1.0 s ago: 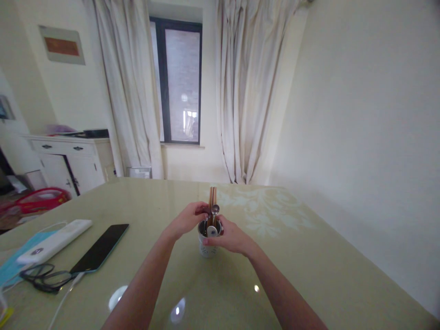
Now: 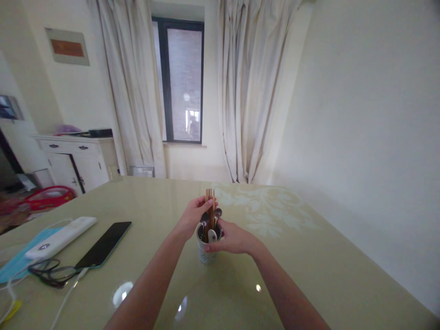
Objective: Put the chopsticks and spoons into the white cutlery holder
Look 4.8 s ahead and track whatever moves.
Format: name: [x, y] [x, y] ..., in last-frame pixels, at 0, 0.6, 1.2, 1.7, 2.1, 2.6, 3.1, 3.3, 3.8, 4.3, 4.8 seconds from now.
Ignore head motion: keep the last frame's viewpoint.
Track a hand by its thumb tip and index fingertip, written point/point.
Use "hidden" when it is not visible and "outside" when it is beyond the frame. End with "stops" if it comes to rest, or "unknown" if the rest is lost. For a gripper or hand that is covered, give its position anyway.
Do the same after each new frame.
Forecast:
bundle of wooden chopsticks: [210, 211] [209, 212] [212, 216] [212, 216] [210, 216] [208, 213] [187, 189] [173, 203] [178, 245] [179, 246] [184, 238]
left hand: [216, 199]/[216, 201] [216, 198]/[214, 200] [221, 206]/[220, 205] [221, 207]/[220, 207] [222, 208]/[220, 211] [218, 200]/[218, 203] [178, 172]/[181, 172] [165, 174]/[167, 175] [191, 214]/[186, 219] [187, 219]/[185, 205] [210, 206]/[211, 207]
right hand: [206, 251]/[206, 226] [207, 235]/[211, 224] [216, 211]/[216, 213] [216, 211]/[215, 211] [216, 214]/[211, 214] [214, 230]/[216, 212] [214, 230]/[216, 220] [215, 231]/[216, 220] [215, 229]/[218, 224] [212, 227]/[216, 222] [211, 227]/[214, 222]

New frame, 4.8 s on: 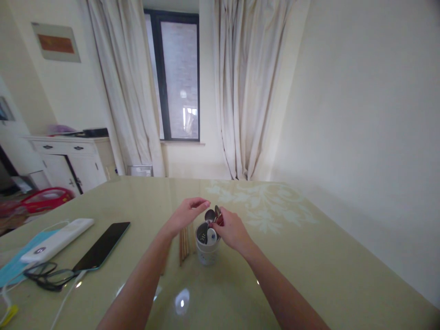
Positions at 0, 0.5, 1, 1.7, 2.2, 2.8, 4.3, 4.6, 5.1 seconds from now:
metal spoon: [209, 222] [172, 210] [165, 240] [168, 240] [168, 240] [171, 239] [167, 245] stops
metal spoon: [217, 216] [217, 217] [216, 217] [216, 217] [215, 218] [215, 218] [190, 202] [189, 215] [189, 220]
left hand: [209, 204]/[211, 205] [180, 188]/[177, 192] [168, 218]/[166, 220] [172, 220]/[174, 220] [173, 222]/[173, 223] [177, 220]/[176, 221] [186, 211]/[186, 210] [180, 221]/[183, 220] [182, 226]/[185, 224]
right hand: [211, 225]/[214, 220] [211, 225]/[213, 219] [211, 223]/[214, 221] [215, 214]/[215, 222] [215, 214]/[214, 222] [215, 208]/[210, 216] [212, 203]/[210, 198] [209, 213]/[207, 209] [216, 228]/[213, 223]

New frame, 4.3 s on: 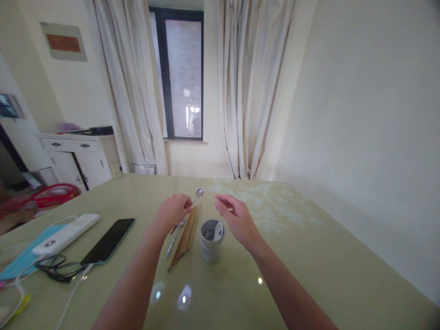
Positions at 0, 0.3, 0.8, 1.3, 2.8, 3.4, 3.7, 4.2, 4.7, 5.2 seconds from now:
white cutlery holder: [212, 245] [212, 245] [212, 245] [212, 245] [212, 245] [212, 245] [212, 248] [207, 235] [208, 228] [228, 239]
bundle of wooden chopsticks: [186, 236] [186, 236] [186, 236] [186, 236] [186, 236] [186, 236] [186, 236] [186, 236] [181, 247] [192, 265]
metal spoon: [193, 200] [192, 213] [192, 218] [192, 218] [191, 221] [191, 221] [191, 221] hidden hidden hidden
white ceramic spoon: [219, 231] [219, 231] [218, 233] [217, 232] [182, 208] [182, 227] [178, 231] stops
left hand: [189, 209]/[190, 208] [183, 219]/[186, 218] [185, 223]/[188, 222] [187, 225]/[188, 222] [182, 202]/[182, 203] [181, 217]/[182, 217] [185, 211]/[186, 211] [205, 204]/[207, 210] [196, 218]/[198, 209] [214, 232]/[218, 221]
right hand: [216, 201]/[214, 197] [213, 211]/[211, 207] [219, 226]/[216, 222] [220, 224]/[218, 222] [218, 229]/[213, 222] [217, 228]/[214, 224] [204, 234]/[211, 218] [204, 235]/[210, 213] [206, 230]/[212, 207] [230, 243]/[227, 220]

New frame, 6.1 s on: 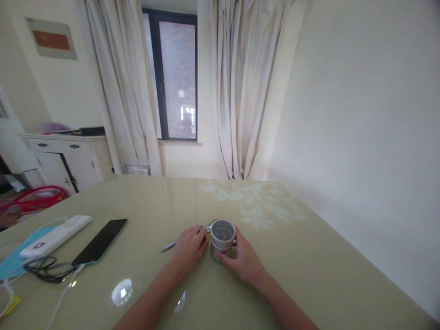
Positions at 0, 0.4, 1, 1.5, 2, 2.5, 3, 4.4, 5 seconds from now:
white cutlery holder: [221, 242] [220, 236] [217, 233] [216, 235] stops
metal spoon: [207, 229] [205, 223] [204, 218] stops
wooden chopstick: hidden hidden hidden hidden [205, 209] [230, 198] [225, 206] [216, 206] [216, 206]
left hand: [205, 240]/[205, 239] [203, 231]/[206, 230] [203, 228]/[206, 225] [202, 232]/[202, 234] [199, 214]/[199, 219] [197, 217]/[202, 215] [200, 232]/[200, 227] [199, 220]/[202, 219] [197, 229]/[195, 231]
right hand: [220, 255]/[224, 225] [217, 247]/[223, 226] [214, 245]/[219, 226] [212, 250]/[218, 227] [221, 240]/[228, 216] [234, 190]/[229, 195] [222, 198]/[221, 208] [218, 198]/[216, 205] [224, 200]/[223, 207]

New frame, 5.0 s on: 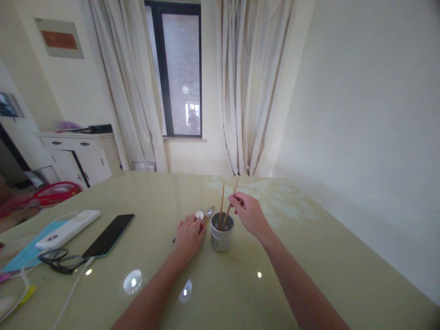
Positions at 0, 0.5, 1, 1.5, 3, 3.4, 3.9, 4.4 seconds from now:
wooden chopstick: hidden hidden [207, 217] [209, 206] [230, 203] hidden hidden hidden
wooden chopstick: hidden hidden hidden hidden hidden [203, 220] [208, 210] [246, 194]
left hand: [202, 225]/[201, 228] [204, 227]/[202, 230] [207, 219]/[203, 225] [207, 210]/[206, 214] [203, 227]/[200, 230] [203, 218]/[200, 224] [213, 204]/[211, 209] [205, 214]/[205, 216]
right hand: [231, 197]/[230, 204] [227, 204]/[223, 211] [230, 200]/[226, 195] [222, 197]/[219, 195] [229, 200]/[228, 210] [232, 198]/[227, 205] [235, 187]/[230, 188] [255, 177]/[250, 179]

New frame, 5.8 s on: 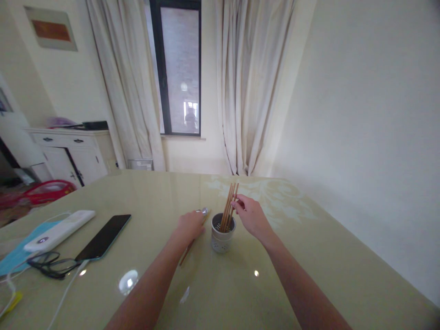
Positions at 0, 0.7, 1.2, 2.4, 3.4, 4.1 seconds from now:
wooden chopstick: hidden [199, 221] [231, 195] [235, 204] hidden hidden
left hand: [200, 227]/[203, 221] [204, 210]/[203, 215] [228, 198]/[223, 201] [195, 224]/[195, 222] [193, 235]/[195, 220] [183, 237]/[195, 222]
right hand: [232, 202]/[230, 205] [233, 203]/[233, 198] [236, 189]/[232, 195] [234, 201]/[236, 207] [228, 213]/[231, 218] [229, 217]/[231, 220]

